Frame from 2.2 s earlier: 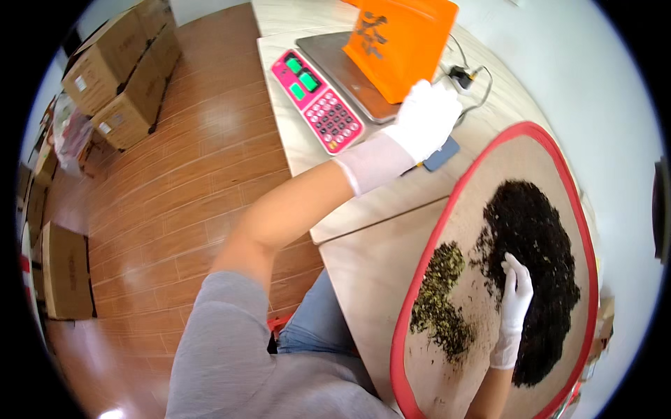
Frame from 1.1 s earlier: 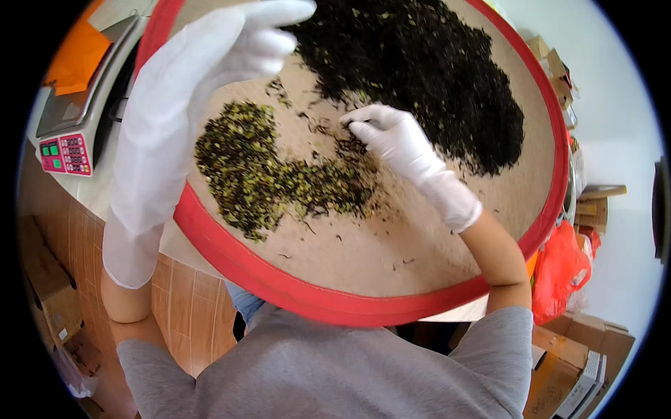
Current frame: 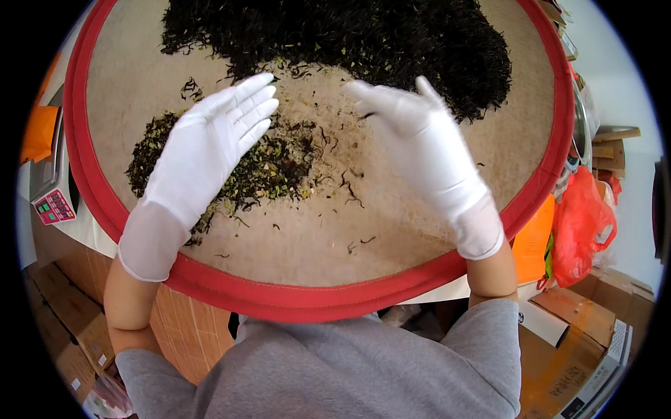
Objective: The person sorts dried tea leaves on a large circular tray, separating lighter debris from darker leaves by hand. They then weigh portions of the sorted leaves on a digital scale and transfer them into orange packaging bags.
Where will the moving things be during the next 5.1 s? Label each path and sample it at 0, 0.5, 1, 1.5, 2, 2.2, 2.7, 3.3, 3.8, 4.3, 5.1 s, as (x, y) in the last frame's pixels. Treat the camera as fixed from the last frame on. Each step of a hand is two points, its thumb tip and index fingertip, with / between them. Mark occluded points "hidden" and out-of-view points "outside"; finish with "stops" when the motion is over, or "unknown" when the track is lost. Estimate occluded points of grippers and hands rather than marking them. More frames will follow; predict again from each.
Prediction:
left hand: (229, 87)/(261, 78) (177, 61)/(220, 37) (276, 172)/(270, 161) (260, 136)/(254, 134) (265, 122)/(269, 127) (266, 119)/(272, 124) (206, 69)/(237, 65) (286, 146)/(282, 136) (291, 138)/(287, 136) (255, 92)/(280, 95) (94, 81)/(120, 39)
right hand: (382, 115)/(357, 88) (603, 103)/(604, 99) (497, 23)/(489, 7) (299, 128)/(306, 119) (309, 101)/(293, 115) (313, 98)/(299, 110) (398, 63)/(376, 49) (605, 104)/(608, 98) (318, 121)/(320, 107) (396, 74)/(395, 74) (441, 76)/(436, 52)

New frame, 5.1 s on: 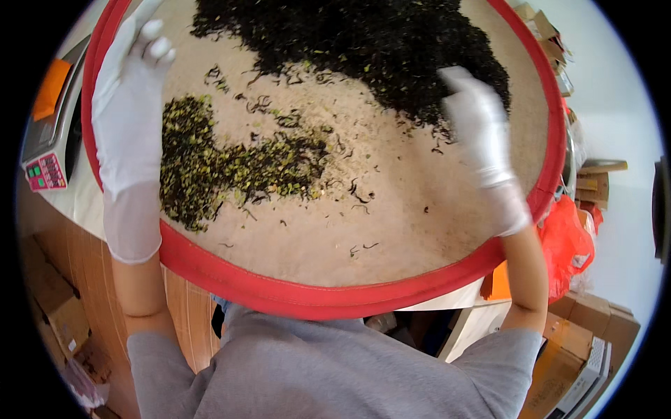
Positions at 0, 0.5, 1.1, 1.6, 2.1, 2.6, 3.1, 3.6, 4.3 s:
thin pale tea stem: hidden hidden hidden outside (349, 87) (347, 95) (372, 100) (367, 116) (348, 122)
handful of dark tea leaves: hidden hidden hidden (346, 10) (334, 115) (345, 144) stops
left hand: (132, 29)/outside (144, 33)/(185, 6) (154, 19)/outside (139, 32)/(186, 4) (151, 34)/(200, 11) (180, 40)/(224, 27) (288, 87)/(308, 92) (335, 109)/(342, 119) (326, 108)/(331, 119)
right hand: (456, 102)/(454, 80) (322, 111)/(338, 60) (359, 61)/outside (368, 31)/outside (369, 160)/(361, 110) (348, 98)/(352, 95) (384, 103)/(376, 103) (381, 111)/(367, 116) (356, 139)/(357, 136)

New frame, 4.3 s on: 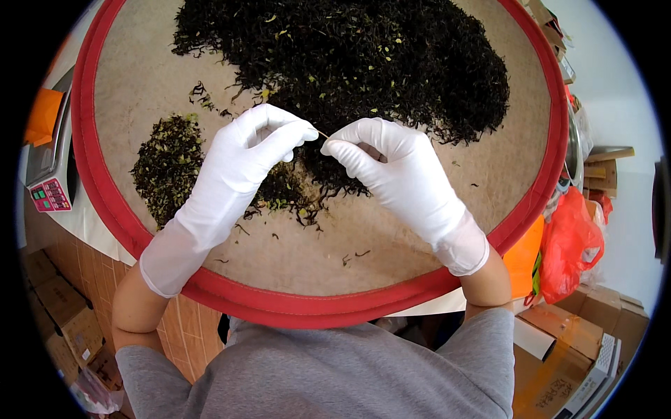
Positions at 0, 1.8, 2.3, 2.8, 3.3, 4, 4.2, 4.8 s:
thin pale tea stem: (323, 135) (250, 149) (240, 147) (238, 146) (237, 148) (267, 163) (291, 172) hidden
small bunch of coarse brown tea leaves: hidden (252, 135) (238, 130) (236, 132) (233, 136) (271, 150) (300, 160) (231, 127)
left hand: (298, 124)/(307, 133) (225, 117)/(262, 101) (208, 116)/(243, 94) (213, 118)/(241, 97) (214, 117)/(239, 98) (245, 124)/(284, 116) (269, 126)/(317, 131) (209, 110)/(241, 87)
right hand: (332, 152)/(335, 147) (357, 131)/(356, 126) (317, 140)/(322, 126) (341, 114)/(338, 116) (347, 112)/(331, 111) (363, 118)/(347, 103) (327, 133)/(306, 133) (380, 110)/(388, 85)

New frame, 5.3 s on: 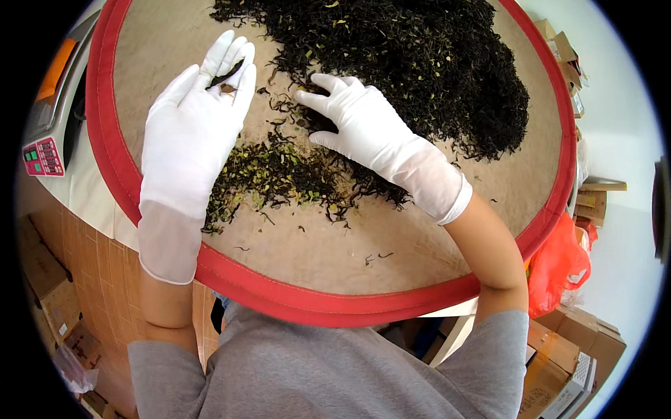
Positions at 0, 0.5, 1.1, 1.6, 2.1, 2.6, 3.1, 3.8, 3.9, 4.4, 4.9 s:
small bunch of coarse brown tea leaves: (225, 79) (233, 84) (233, 91) (247, 103) (205, 90) (256, 106) (249, 103) (257, 107) stops
handful of dark tea leaves: (356, 171) (356, 171) (356, 171) (356, 171) (356, 171) (356, 171) (356, 171) (370, 166) (370, 164) stops
left hand: (197, 68)/(231, 41) (204, 72)/(237, 45) (205, 77)/(240, 50) (219, 86)/(255, 69) (175, 87)/(204, 57) (230, 85)/(270, 69) (233, 81)/(268, 68) (250, 85)/(283, 74) stops
right hand: (314, 137)/(305, 93) (305, 114)/(319, 114) (311, 98)/(317, 95) (298, 54)/(286, 47) (275, 70)/(277, 65) (338, 85)/(334, 65) (437, 153)/(427, 131) (370, 191)/(364, 131) (381, 173)/(375, 132) (424, 143)/(428, 109) (387, 151)/(390, 136)

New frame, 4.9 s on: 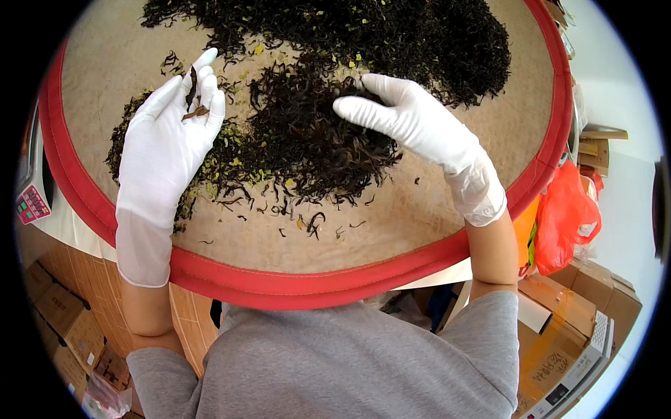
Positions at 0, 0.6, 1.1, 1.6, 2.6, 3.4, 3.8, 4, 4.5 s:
small bunch of coarse brown tea leaves: (193, 100) (193, 100) (190, 99) (192, 99) (192, 101) (221, 111) (294, 142) (288, 139) (211, 105)
handful of dark tea leaves: (320, 126) (322, 131) (322, 131) (300, 132) (320, 118) stops
left hand: (178, 80)/(214, 58) (177, 80)/(214, 58) (178, 79)/(213, 57) (180, 82)/(216, 60) (178, 82)/(213, 57) (209, 82)/(250, 65) (272, 102)/(317, 103) (267, 103)/(316, 102) (189, 80)/(225, 55)
right hand: (336, 110)/(345, 94) (399, 92)/(393, 54) (368, 134)/(352, 140) (336, 177)/(336, 159) (421, 84)/(402, 70) (402, 99)/(373, 85) (356, 125)/(334, 92) (418, 82)/(399, 55) (423, 80)/(400, 63)

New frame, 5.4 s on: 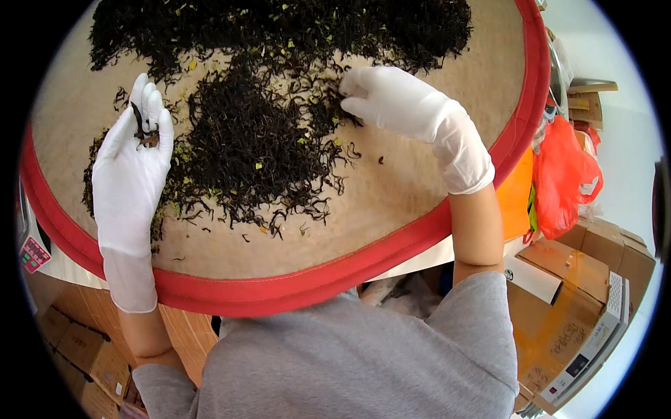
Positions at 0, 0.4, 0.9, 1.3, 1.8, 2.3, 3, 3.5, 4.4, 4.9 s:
small bunch of coarse brown tea leaves: (145, 129) (145, 129) (143, 127) (126, 126) (130, 128) (160, 129) (179, 137) (142, 126) (134, 127) (132, 127)
handful of dark tea leaves: (252, 141) (252, 141) (239, 153) (269, 146) (212, 186) (212, 186) (212, 186) (240, 167) (239, 156) (235, 171)
left hand: (126, 119)/(143, 80) (126, 114)/(146, 78) (124, 114)/(141, 81) (108, 115)/(123, 80) (111, 119)/(125, 83) (134, 113)/(165, 82) (154, 112)/(177, 102) (121, 113)/(146, 81) (115, 118)/(137, 82) (113, 116)/(140, 80)
right hand: (348, 102)/(347, 90) (337, 73)/(321, 60) (231, 158)/(200, 93) (254, 128)/(253, 98) (208, 95)/(204, 85) (177, 102)/(178, 88) (186, 103)/(166, 107) (280, 164)/(248, 116) (315, 204)/(277, 208) (291, 211)/(245, 127)

